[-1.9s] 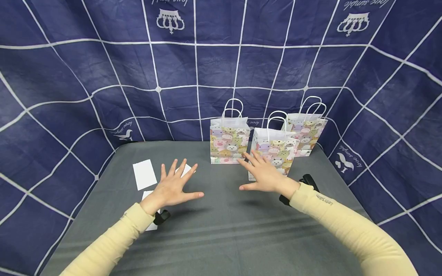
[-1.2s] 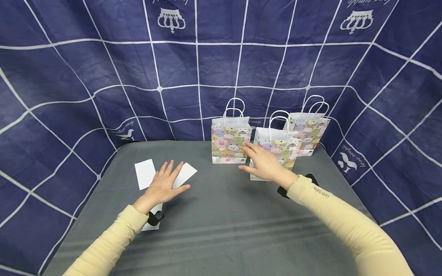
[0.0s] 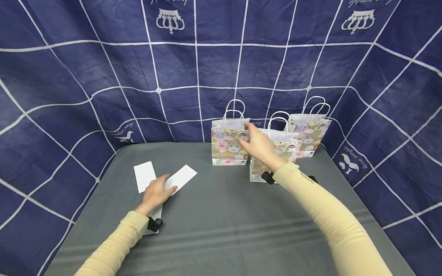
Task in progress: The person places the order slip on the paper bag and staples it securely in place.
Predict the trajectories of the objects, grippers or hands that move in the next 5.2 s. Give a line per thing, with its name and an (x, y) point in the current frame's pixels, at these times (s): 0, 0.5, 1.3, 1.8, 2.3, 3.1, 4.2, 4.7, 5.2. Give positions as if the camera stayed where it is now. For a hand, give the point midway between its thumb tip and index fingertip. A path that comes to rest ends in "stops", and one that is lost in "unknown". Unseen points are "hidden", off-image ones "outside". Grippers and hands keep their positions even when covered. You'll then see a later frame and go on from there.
cartoon-print paper bag: (230, 143) (230, 143) (229, 143) (227, 149) (224, 159) (228, 174) (226, 177) stops
white order slip: (180, 179) (179, 179) (177, 178) (177, 173) (192, 172) (205, 183) (221, 189) stops
left hand: (167, 182) (166, 183) (165, 182) (164, 176) (180, 177) (192, 189) (213, 197) (216, 197) (218, 197)
right hand: (239, 130) (241, 123) (239, 123) (235, 124) (232, 134) (238, 150) (236, 162) (246, 161) (246, 166)

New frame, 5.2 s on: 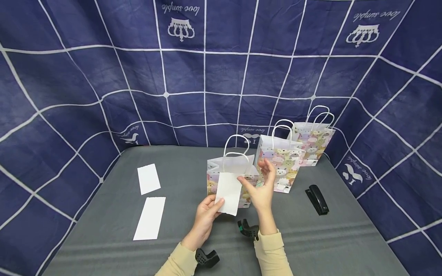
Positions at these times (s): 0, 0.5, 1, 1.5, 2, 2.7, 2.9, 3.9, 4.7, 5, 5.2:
cartoon-print paper bag: (231, 183) (231, 183) (231, 183) (230, 184) (227, 188) (226, 193) (225, 198) stops
left hand: (221, 201) (223, 202) (212, 197) (199, 174) (210, 179) (211, 185) stops
right hand: (250, 170) (243, 173) (243, 173) (241, 174) (239, 176) (239, 179) (238, 181) (244, 196) (237, 208) (236, 207) (241, 201)

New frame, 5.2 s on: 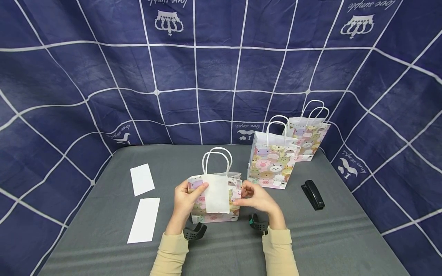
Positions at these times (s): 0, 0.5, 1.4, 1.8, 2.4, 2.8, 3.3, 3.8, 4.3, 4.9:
right hand: (236, 201) (234, 182) (232, 186) (231, 186) (239, 185) (259, 186) (278, 188) (291, 187) (304, 188) (316, 195)

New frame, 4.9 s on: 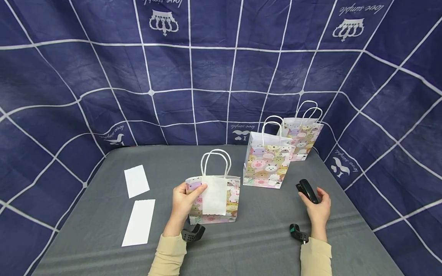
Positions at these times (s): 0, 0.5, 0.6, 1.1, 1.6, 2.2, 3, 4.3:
black stapler: (308, 192) (308, 193) (309, 193) (311, 192) (311, 192) (307, 189) (296, 182) (267, 174)
right hand: (310, 194) (312, 202) (313, 201) (315, 197) (315, 192) (310, 189) (301, 184) (271, 171)

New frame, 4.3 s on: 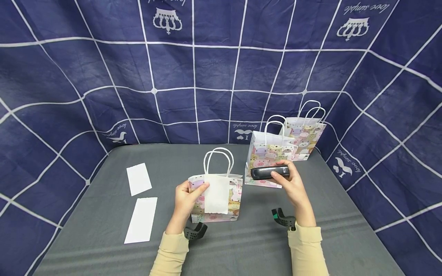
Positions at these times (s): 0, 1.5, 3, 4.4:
black stapler: (270, 173) (224, 169) (219, 167) (218, 168)
right hand: (274, 170) (224, 163) (215, 158) (214, 162)

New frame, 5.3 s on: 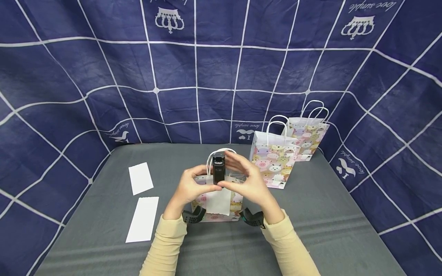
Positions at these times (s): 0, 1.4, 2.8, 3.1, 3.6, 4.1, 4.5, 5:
right hand: (221, 169) (229, 183) (221, 182) stops

